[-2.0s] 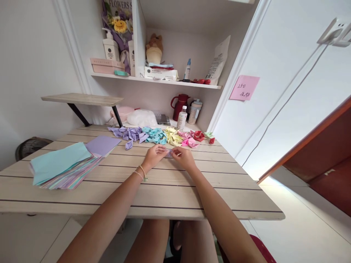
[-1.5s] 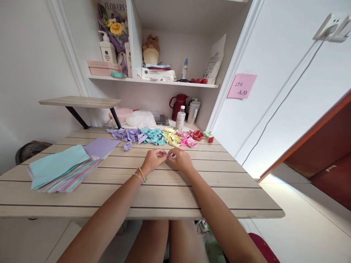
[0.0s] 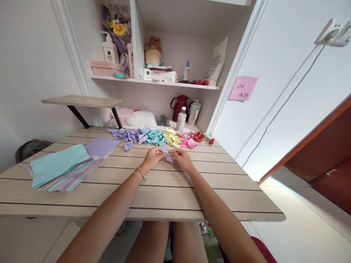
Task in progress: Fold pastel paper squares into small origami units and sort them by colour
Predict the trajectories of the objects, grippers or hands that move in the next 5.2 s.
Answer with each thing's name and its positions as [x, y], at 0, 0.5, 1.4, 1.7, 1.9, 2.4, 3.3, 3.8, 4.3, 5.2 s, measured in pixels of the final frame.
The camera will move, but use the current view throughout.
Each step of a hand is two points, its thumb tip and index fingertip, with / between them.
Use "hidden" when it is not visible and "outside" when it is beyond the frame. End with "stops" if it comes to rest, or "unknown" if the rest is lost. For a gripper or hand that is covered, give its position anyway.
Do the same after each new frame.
purple origami unit: [167, 154] [163, 151] [151, 140] hidden hidden hidden hidden hidden hidden hidden
light blue paper square: [60, 163] [60, 163] [60, 163] [60, 163] [60, 163] [60, 163] [61, 166] [152, 141] [165, 144] [169, 148]
left hand: [167, 155]/[166, 154] [165, 151]/[164, 150] [163, 150]/[163, 151] [163, 148]/[164, 149] [165, 153]/[165, 153] unknown
right hand: [172, 153]/[170, 153] [166, 158]/[168, 153] [155, 144]/[156, 142] [118, 149]/[109, 144] unknown

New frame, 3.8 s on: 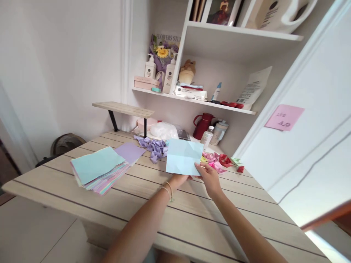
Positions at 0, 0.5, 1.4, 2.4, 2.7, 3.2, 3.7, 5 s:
light blue paper square: [184, 157] [198, 163] [201, 169] [192, 165] [199, 168] [206, 168] [204, 170] [198, 171]
left hand: [196, 168]/[197, 167] [184, 158]/[189, 161] [188, 164]/[188, 162] [187, 164]/[186, 162] [193, 170]/[192, 165] [196, 170]/[194, 166] [198, 177]/[196, 171] [203, 176]/[191, 157]
right hand: [197, 166]/[195, 166] [211, 171]/[210, 173] [206, 174]/[206, 168] [200, 187]/[194, 169] [202, 178]/[199, 178] [205, 177]/[203, 175] [207, 174]/[207, 164] [203, 175]/[200, 168]

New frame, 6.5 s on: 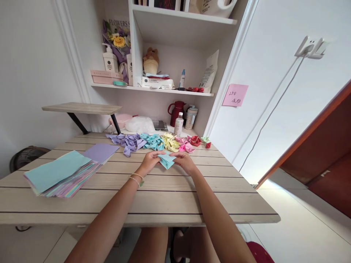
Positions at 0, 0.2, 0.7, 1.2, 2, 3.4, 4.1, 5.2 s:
left hand: [164, 159]/[166, 153] [165, 162]/[165, 156] [161, 156]/[162, 154] [164, 156]/[165, 159] [164, 159]/[164, 154] [163, 157]/[163, 158] [166, 161]/[166, 161] [169, 162]/[167, 156]
right hand: [172, 160]/[170, 156] [174, 160]/[173, 156] [174, 157]/[172, 156] [166, 165]/[166, 160] [168, 161]/[168, 156] [166, 162]/[164, 161] [170, 160]/[166, 159] [171, 160]/[170, 157]

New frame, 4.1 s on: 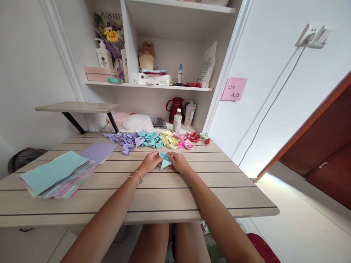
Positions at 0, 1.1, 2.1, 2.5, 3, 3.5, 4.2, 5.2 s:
left hand: [165, 158]/[165, 158] [167, 160]/[166, 154] [163, 155]/[162, 154] [165, 158]/[164, 155] [165, 158]/[164, 155] [164, 156]/[160, 153] [166, 159]/[164, 157] [168, 164]/[164, 161]
right hand: [168, 157]/[165, 156] [169, 157]/[168, 154] [170, 152]/[169, 155] [167, 157]/[166, 156] [169, 155]/[166, 155] [166, 158]/[167, 158] [166, 156]/[167, 156] [166, 159]/[168, 163]

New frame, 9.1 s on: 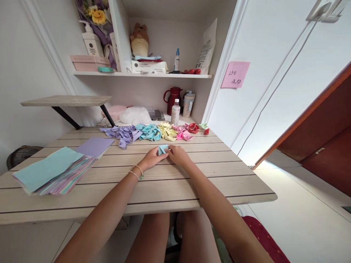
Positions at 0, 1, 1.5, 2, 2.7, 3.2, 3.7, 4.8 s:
left hand: [167, 156]/[166, 152] [168, 157]/[167, 153] [168, 157]/[166, 154] [167, 155]/[165, 153] [164, 149]/[164, 148] [162, 147]/[161, 149] [160, 144]/[162, 148] [162, 148]/[161, 145]
right hand: [167, 151]/[168, 153] [168, 152]/[169, 153] [168, 152]/[169, 153] [169, 154]/[170, 154] [167, 148]/[167, 150] [165, 146]/[166, 149] [167, 144]/[167, 147] [167, 145]/[168, 144]

